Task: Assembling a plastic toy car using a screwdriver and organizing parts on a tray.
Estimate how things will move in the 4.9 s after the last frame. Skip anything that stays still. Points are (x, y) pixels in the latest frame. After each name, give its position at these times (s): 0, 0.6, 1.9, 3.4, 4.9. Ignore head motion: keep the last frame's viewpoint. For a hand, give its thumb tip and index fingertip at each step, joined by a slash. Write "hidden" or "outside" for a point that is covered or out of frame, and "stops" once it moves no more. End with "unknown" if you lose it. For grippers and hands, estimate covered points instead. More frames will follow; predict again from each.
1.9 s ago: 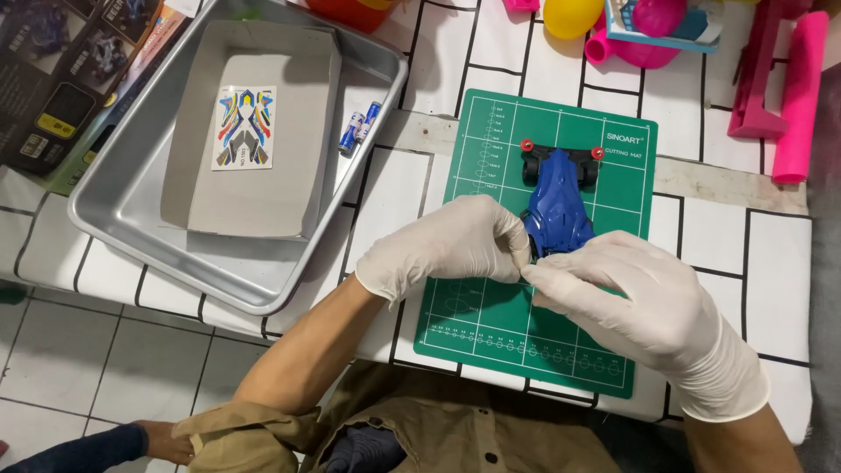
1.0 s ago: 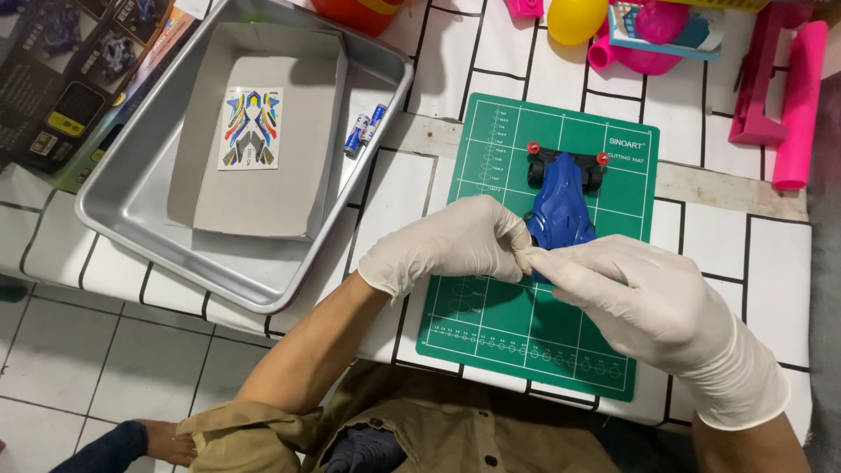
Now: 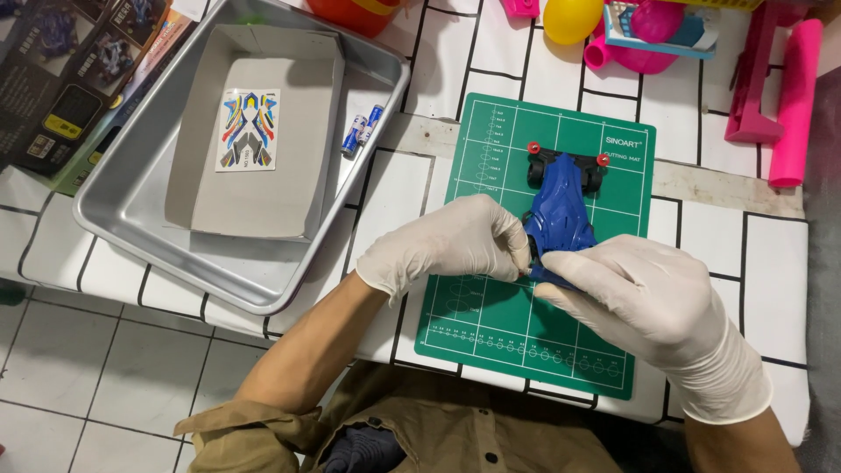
blue toy car: (560, 213) (561, 214) (561, 214) (563, 216) (579, 198)
blue-handled screwdriver: (551, 276) hidden (551, 278) (626, 247) (677, 238)
left hand: (517, 280)/(526, 274) (518, 279)/(526, 273) (519, 279)/(529, 275) (526, 277)/(527, 274) (598, 282)/(607, 251)
right hand: (537, 284)/(555, 259) (547, 280)/(532, 256) (539, 285)/(531, 262) (602, 247)/(620, 234) (659, 246)/(692, 198)

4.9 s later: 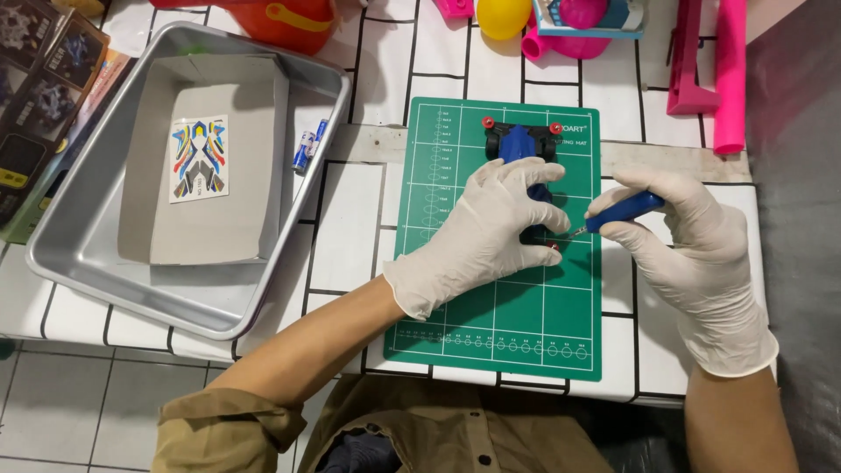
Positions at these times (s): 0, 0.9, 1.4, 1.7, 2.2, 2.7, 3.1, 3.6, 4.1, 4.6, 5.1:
blue toy car: (528, 187) (519, 155) stops
blue-handled screwdriver: (615, 214) (600, 232) (589, 237) (591, 238) (591, 237) (599, 245) (599, 247) (573, 249) stops
left hand: (557, 267)/(561, 235) (560, 270)/(561, 249) (558, 265)/(557, 250) (555, 261)/(555, 251) stops
right hand: (601, 225)/(622, 174) (583, 243)/(602, 203) (572, 239)/(584, 215) (597, 240)/(590, 210) (592, 245)/(595, 220) (588, 264)/(613, 231) (599, 258)/(603, 234) (604, 250)/(586, 244) (587, 261)/(600, 252) (605, 247)/(587, 242) (585, 250)/(607, 265)

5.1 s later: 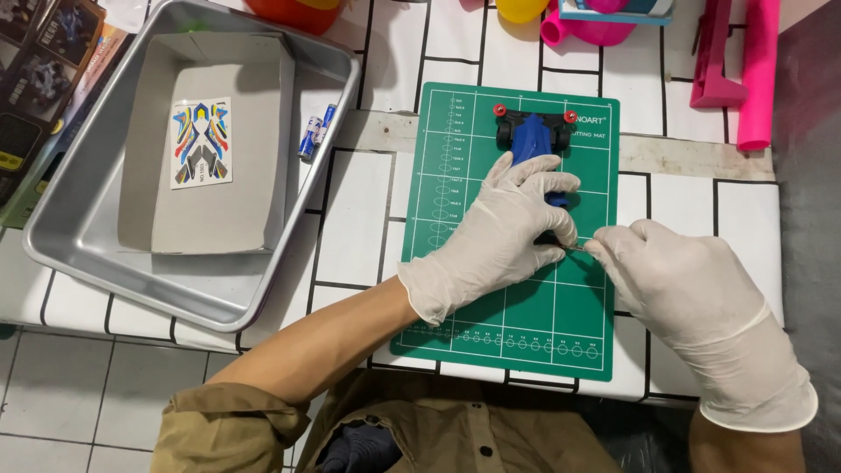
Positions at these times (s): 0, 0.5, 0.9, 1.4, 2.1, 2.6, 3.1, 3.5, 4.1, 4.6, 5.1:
blue toy car: (532, 148) (532, 149) (532, 149) (533, 148) (533, 146) (535, 147) (534, 149) (540, 162) (536, 189) stops
blue-handled screwdriver: (582, 248) (585, 246) (583, 246) (587, 244) (586, 245) (594, 246) (699, 211) (677, 80) (668, 88) (639, 97) (630, 102)
left hand: (562, 264)/(565, 251) (562, 264)/(565, 249) (562, 263)/(565, 249) (563, 262)/(566, 251) (564, 264)/(569, 249) (565, 263)/(569, 251) (562, 265)/(575, 248) (579, 284)/(580, 254) (571, 116)/(573, 96) (562, 136)/(579, 126) (567, 130)/(582, 124)
right hand: (601, 249)/(624, 265) (610, 252)/(600, 241) (597, 256)/(605, 240) (624, 254)/(596, 241) (609, 261)/(589, 242) (600, 259)/(598, 240) (682, 223)/(691, 201) (654, 98)/(689, 34) (656, 93)/(697, 33) (629, 104)/(670, 37) (621, 106)/(653, 45)

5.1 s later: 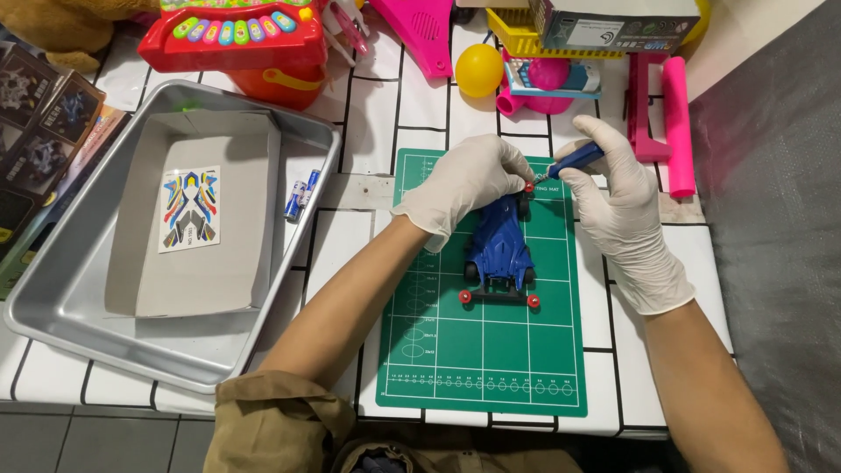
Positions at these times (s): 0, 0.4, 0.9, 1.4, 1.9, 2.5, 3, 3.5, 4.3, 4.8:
blue-handled screwdriver: (569, 163) (566, 163) (558, 168) (561, 173) (547, 179) (538, 184) (546, 179) (544, 175) (547, 179) (551, 177)
right hand: (563, 166)/(581, 119) (557, 167)/(572, 124) (548, 173)/(559, 128) (555, 172)/(564, 161) (556, 179)/(558, 169) (544, 184)/(553, 180) (543, 196)/(540, 166) (538, 186)/(540, 170) (541, 188)/(538, 176) (532, 187)/(542, 176)

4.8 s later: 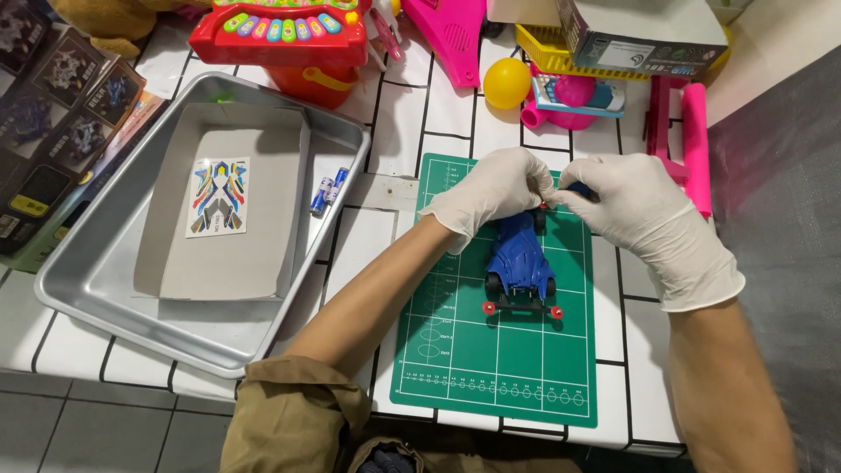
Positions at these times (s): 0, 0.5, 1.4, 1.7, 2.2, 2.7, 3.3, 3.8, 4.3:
blue-handled screwdriver: (576, 191) (573, 193) (570, 193) (571, 195) (569, 188) (524, 175) (514, 186) (511, 190) (502, 195)
left hand: (539, 203)/(548, 199) (534, 200)/(548, 201) (534, 202)/(552, 201) (536, 205)/(550, 204) (481, 171)/(491, 162) (472, 202)/(484, 184) (482, 209)/(490, 198) (478, 212)/(487, 193) (475, 213)/(480, 211)
right hand: (555, 198)/(566, 189) (575, 200)/(561, 193) (570, 202)/(561, 184) (566, 206)/(562, 188) (562, 195)/(551, 184) (518, 184)/(502, 178) (510, 191)/(498, 188) (504, 192)/(495, 190) (503, 199)/(499, 192)

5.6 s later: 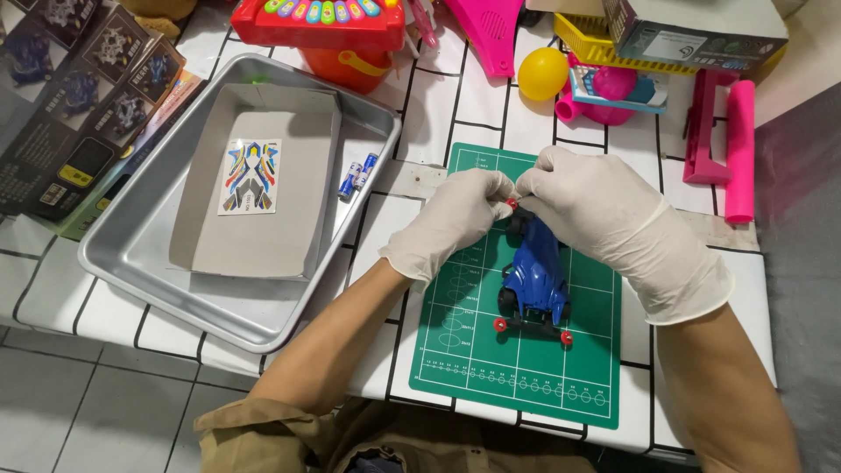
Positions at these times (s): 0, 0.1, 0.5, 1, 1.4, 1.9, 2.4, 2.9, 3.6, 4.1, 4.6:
blue-handled screwdriver: hidden hidden hidden hidden hidden hidden hidden hidden (645, 187) (652, 211) (653, 206)
right hand: (526, 198)/(539, 194) (524, 196)/(533, 191) (528, 197)/(540, 193) (523, 200)/(526, 198) (521, 197)/(529, 190) (528, 203)/(531, 197) (527, 204)/(528, 195) (524, 204)/(525, 201) (635, 197)/(632, 170) (649, 221)/(647, 211) (644, 210)/(653, 193)

